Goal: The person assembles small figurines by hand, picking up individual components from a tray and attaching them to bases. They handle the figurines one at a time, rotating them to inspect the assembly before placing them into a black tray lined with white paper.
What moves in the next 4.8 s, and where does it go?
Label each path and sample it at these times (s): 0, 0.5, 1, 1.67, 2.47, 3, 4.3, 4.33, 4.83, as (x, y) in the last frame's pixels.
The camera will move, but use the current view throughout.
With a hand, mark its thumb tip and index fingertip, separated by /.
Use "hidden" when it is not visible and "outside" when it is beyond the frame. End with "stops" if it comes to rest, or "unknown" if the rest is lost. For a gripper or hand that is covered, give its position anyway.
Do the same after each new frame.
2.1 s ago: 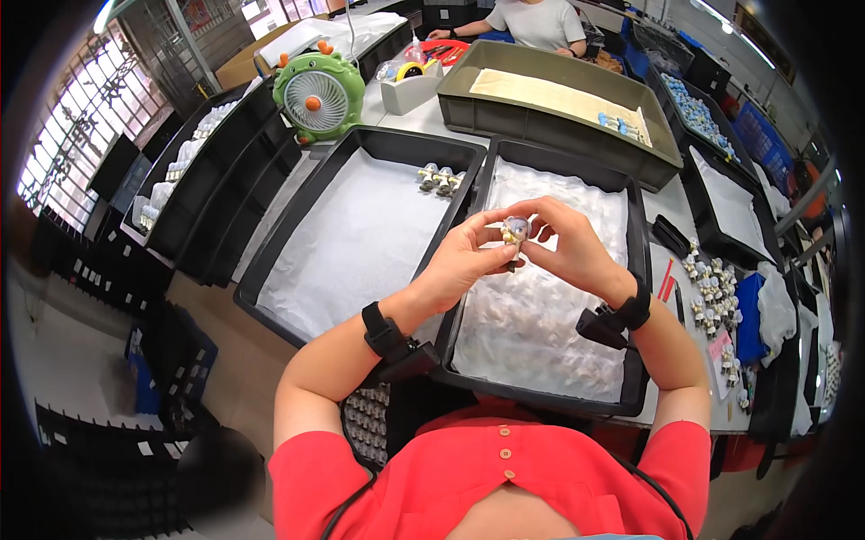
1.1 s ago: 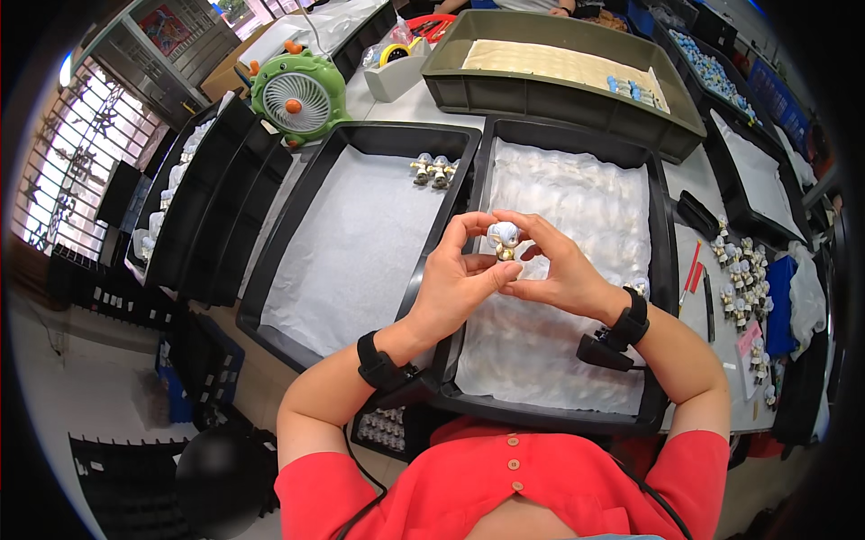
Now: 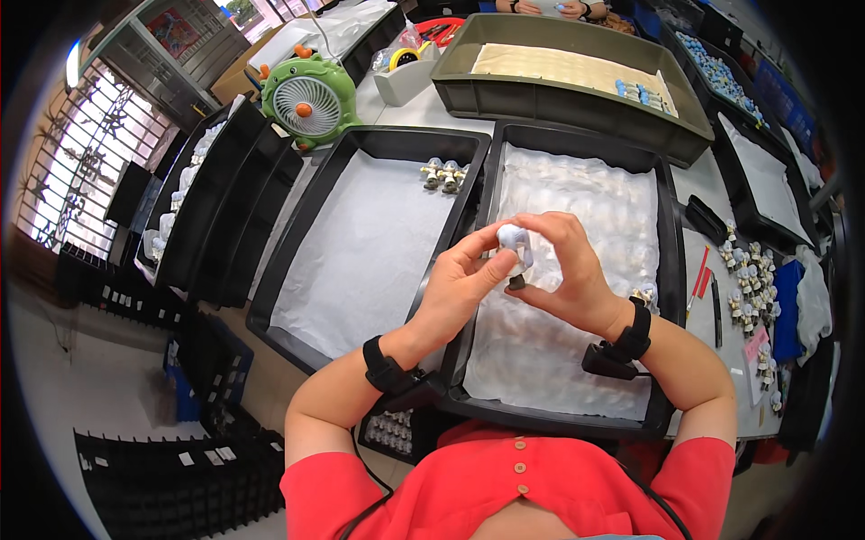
white-haired figurine: (514, 252) (509, 256) (510, 253) (509, 248) (513, 244) (500, 235) hidden hidden (410, 174)
white-haired figurine: (642, 296) (642, 296) (642, 296) (642, 296) (642, 296) (642, 296) (634, 312) (635, 315) (525, 228)
left hand: (511, 253)/(511, 223) (498, 239)/(528, 226) (492, 230)/(525, 222) (492, 231)/(524, 225) (512, 257)/(514, 217) (500, 244)/(494, 208) (446, 143)/(441, 126) (452, 144)/(448, 125) (515, 186)/(552, 179)
right hand: (519, 284)/(522, 219) (510, 294)/(523, 206) (512, 293)/(520, 208) (515, 291)/(514, 218) (522, 272)/(523, 216) (520, 272)/(519, 215) (641, 325)/(637, 281) (644, 325)/(638, 282) (550, 248)/(552, 135)

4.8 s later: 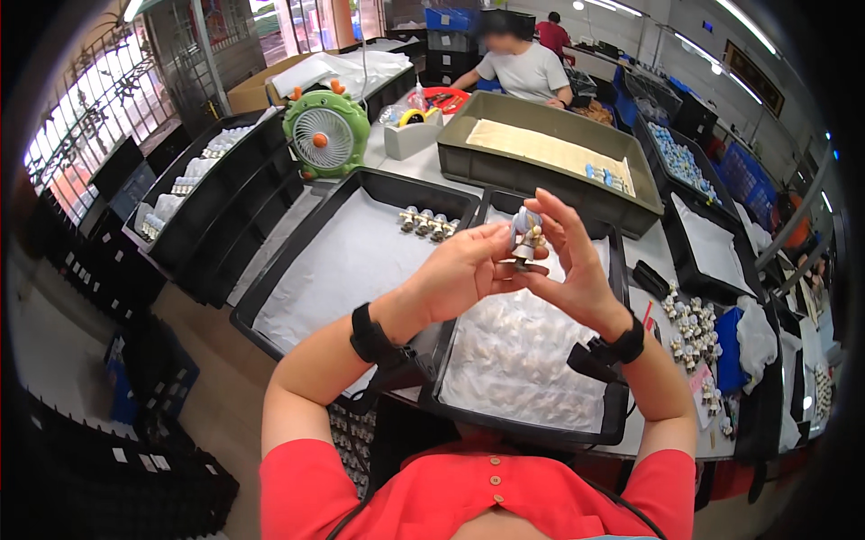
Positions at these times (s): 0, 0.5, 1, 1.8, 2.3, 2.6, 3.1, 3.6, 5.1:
white-haired figurine: (526, 238) (502, 266) (497, 272) (486, 265) (490, 263) (492, 259) (491, 260) (487, 263) (387, 216)
left hand: (505, 229)/(529, 229) (497, 283)/(496, 252) (485, 269)/(491, 255) (472, 258)/(476, 253) (469, 256)/(474, 251) (474, 262)/(475, 253) (478, 267)/(477, 252) (485, 274)/(476, 253) (386, 214)/(379, 204)
right hand: (524, 277)/(537, 194) (499, 292)/(506, 246) (506, 277)/(500, 258) (495, 295)/(509, 268) (497, 294)/(507, 255) (502, 288)/(506, 256) (501, 287)/(504, 266) (495, 294)/(499, 270) (488, 305)/(483, 296)

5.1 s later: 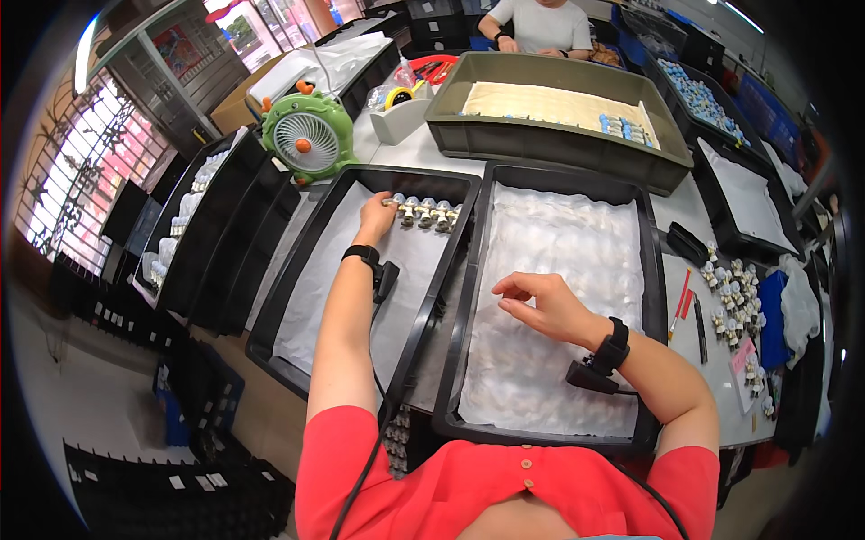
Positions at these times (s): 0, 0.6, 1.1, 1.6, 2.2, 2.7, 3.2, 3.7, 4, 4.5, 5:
white tissue paper sheet: (557, 308) (557, 308) (557, 313) (541, 321) (517, 299) (735, 143) (748, 189) (746, 187) (746, 181) (769, 218) (769, 218)
left hand: (392, 204)/(384, 194) (389, 235)/(385, 216) (499, 313)/(512, 273) (503, 302)/(492, 216) (476, 260)/(465, 209) (453, 247)/(455, 217) (445, 247)/(450, 226) (456, 256)/(462, 240) (464, 261)/(471, 247) (514, 293)/(521, 279) (484, 268)/(492, 259)
right hand: (504, 303)/(499, 293) (513, 299)/(509, 279) (517, 313)/(519, 300) (521, 263)/(526, 257) (519, 277)/(502, 261) (743, 169)/(744, 160) (738, 216)/(739, 209) (748, 212)/(745, 200) (743, 212)/(739, 205) (701, 218)/(693, 204) (519, 346)/(515, 323)

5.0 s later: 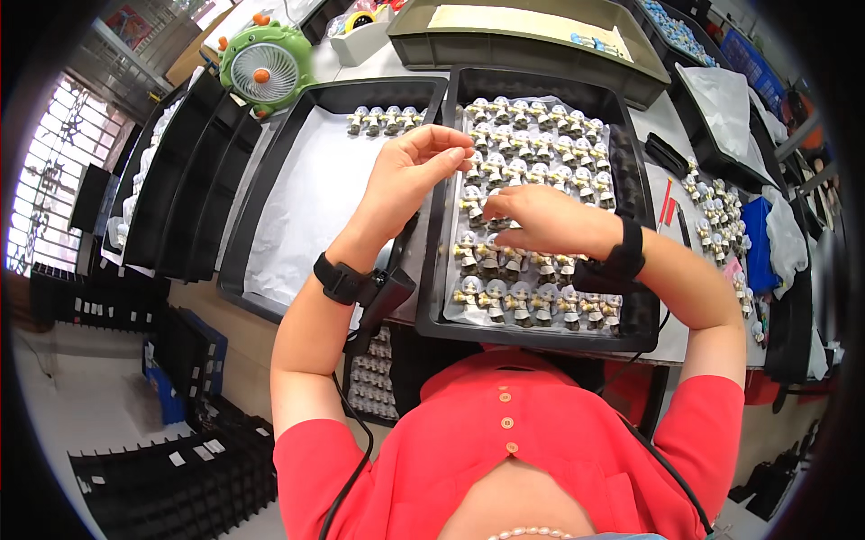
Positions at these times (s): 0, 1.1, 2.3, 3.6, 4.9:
small black case: (666, 155) (666, 155) (666, 155) (726, 134) hidden
white-haired figurine: (468, 250) (460, 250) (462, 183) (459, 177) (444, 158)
white-haired figurine: (488, 255) hidden (492, 191) (481, 192) (474, 166)
left hand: (459, 150)/(467, 144) (474, 184)/(479, 177) (485, 206)/(480, 170) (483, 198)/(475, 167) (475, 175)/(466, 142)
right hand: (502, 241)/(495, 218) (475, 278)/(463, 232) (471, 230)/(470, 159) (727, 151)/(726, 146) (477, 212)/(467, 138)

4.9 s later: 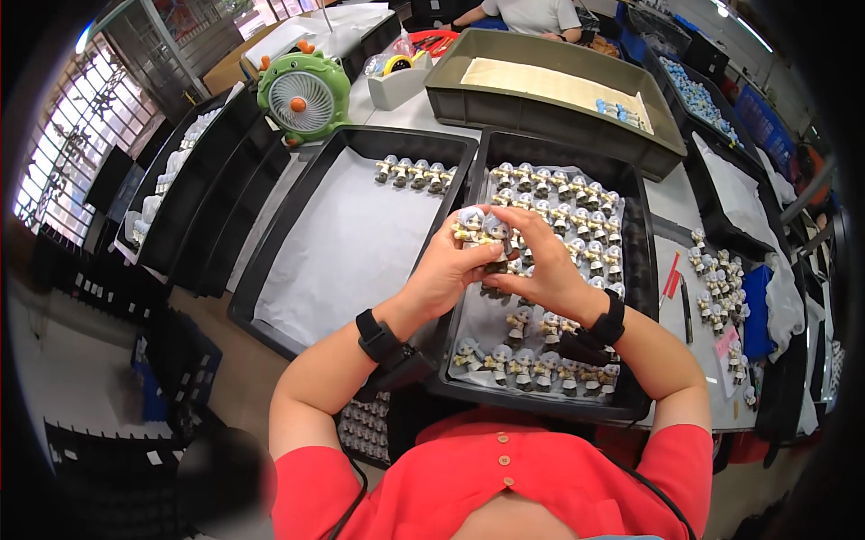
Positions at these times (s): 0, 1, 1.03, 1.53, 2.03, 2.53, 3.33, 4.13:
white-haired figurine: (470, 228) (483, 243) (484, 243) (488, 284) (490, 318) stops
white-haired figurine: (496, 238) (514, 220) (515, 219) (528, 208) (524, 227) (506, 238) (503, 229) (360, 159)
left hand: (495, 245)/(490, 210) (498, 246)/(493, 217) (499, 245)/(493, 217) (502, 333)/(512, 312) (495, 254)/(498, 229) (506, 237)/(517, 214) (485, 219)/(510, 211) (366, 160)/(355, 154)
right hand: (493, 280)/(493, 210) (512, 259)/(517, 191) (512, 258)/(518, 190) (523, 246)/(533, 176) (520, 260)/(524, 190) (506, 277)/(518, 201) (507, 267)/(519, 199) (516, 239)/(525, 190)

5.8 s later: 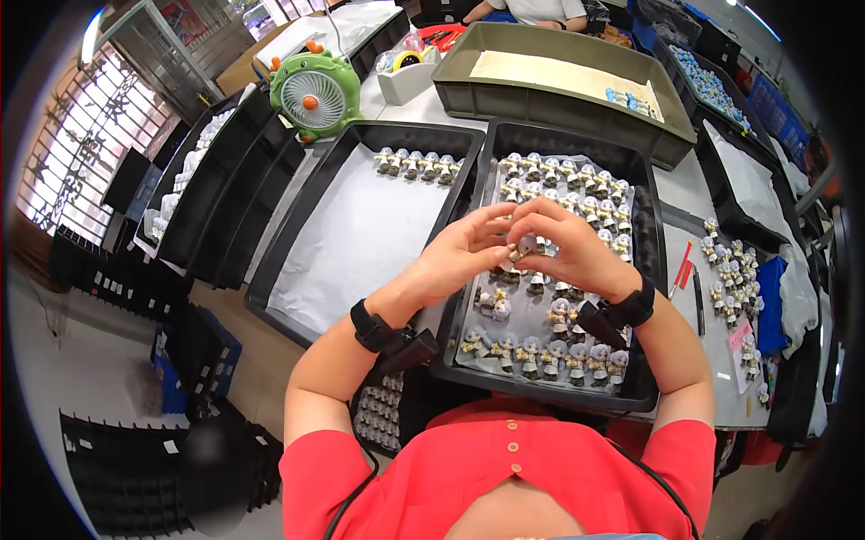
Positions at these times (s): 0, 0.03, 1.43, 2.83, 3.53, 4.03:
white-haired figurine: (524, 248) (523, 249) (510, 221) (503, 220) (501, 212) (497, 213)
left hand: (511, 248)/(516, 208) (512, 252)/(516, 211) (496, 221)/(497, 187) (481, 204)/(508, 198) (479, 206)/(498, 183) (486, 216)/(491, 188)
right hand: (521, 266)/(517, 239) (521, 264)/(517, 238) (512, 262)/(515, 188) (508, 262)/(518, 193) (513, 251)/(531, 232) (521, 243)/(531, 232)

